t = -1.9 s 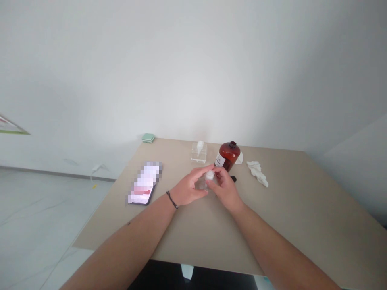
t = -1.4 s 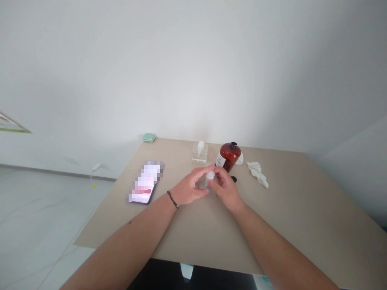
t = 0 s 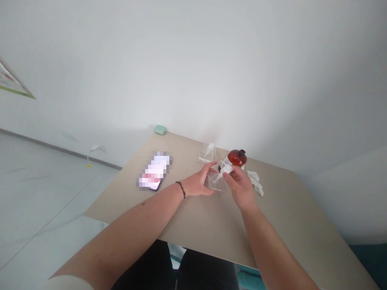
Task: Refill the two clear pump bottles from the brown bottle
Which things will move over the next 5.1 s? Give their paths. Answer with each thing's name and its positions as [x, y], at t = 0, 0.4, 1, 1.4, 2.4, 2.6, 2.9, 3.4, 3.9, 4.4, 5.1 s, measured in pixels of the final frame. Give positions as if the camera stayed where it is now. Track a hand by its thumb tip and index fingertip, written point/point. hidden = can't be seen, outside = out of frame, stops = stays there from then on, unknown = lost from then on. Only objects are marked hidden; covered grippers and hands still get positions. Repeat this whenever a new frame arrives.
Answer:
white pump head with tube: [226, 170] [236, 171] [254, 177] [287, 172] [250, 169] [249, 169] [250, 170] [253, 175] [253, 177] [254, 176] [258, 174]
right hand: [225, 172]/[224, 169] [232, 174]/[232, 171] [253, 180]/[253, 176] [289, 176]/[287, 173] [246, 170]/[247, 169] [244, 171]/[245, 170] [242, 170]/[246, 167] [244, 176]/[246, 170] [249, 178]/[248, 173] [253, 177]/[249, 173] [258, 173]/[255, 172]

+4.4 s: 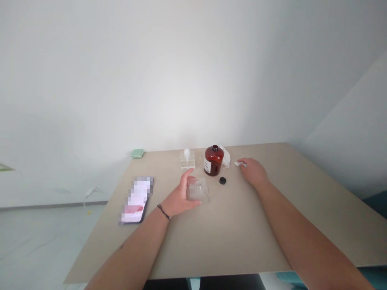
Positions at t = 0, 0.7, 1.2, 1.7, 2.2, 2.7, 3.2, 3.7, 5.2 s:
brown bottle with white label: [213, 160] [213, 160] [213, 160] [214, 161] [217, 163] [222, 179] [219, 183] stops
left hand: [200, 204]/[192, 170] [199, 201]/[192, 169] [198, 201]/[192, 169] [199, 200]/[192, 170] [200, 200]/[192, 170] [199, 201]/[193, 170] [198, 203]/[196, 178] stops
right hand: [242, 164]/[238, 162] [243, 159]/[242, 158] [237, 165]/[237, 166] [212, 166]/[222, 148] [212, 167]/[223, 148] [221, 190]/[217, 162] [225, 192]/[209, 171] [226, 191]/[209, 173] [227, 188]/[208, 174]

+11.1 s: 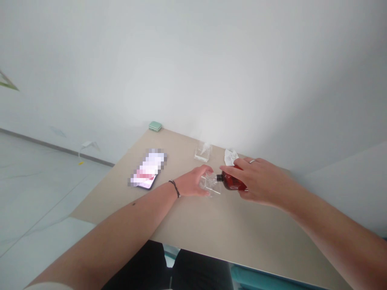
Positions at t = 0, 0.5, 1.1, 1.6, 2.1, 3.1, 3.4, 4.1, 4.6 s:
brown bottle with white label: [234, 180] [234, 179] [232, 178] [230, 177] [227, 176] [225, 174] [224, 174] stops
left hand: [210, 196]/[213, 173] [211, 196]/[216, 169] [210, 197]/[213, 163] [209, 197]/[212, 162] [209, 197]/[212, 162] [208, 197]/[213, 162] [208, 197]/[213, 162] [208, 196]/[215, 164] [208, 196]/[215, 165]
right hand: [242, 184]/[223, 171] [242, 184]/[223, 171] [241, 184]/[222, 171] [238, 182]/[220, 170] [234, 180]/[218, 170] [232, 179]/[213, 169] [232, 179]/[213, 169] [229, 178]/[211, 169] [228, 178]/[209, 168]

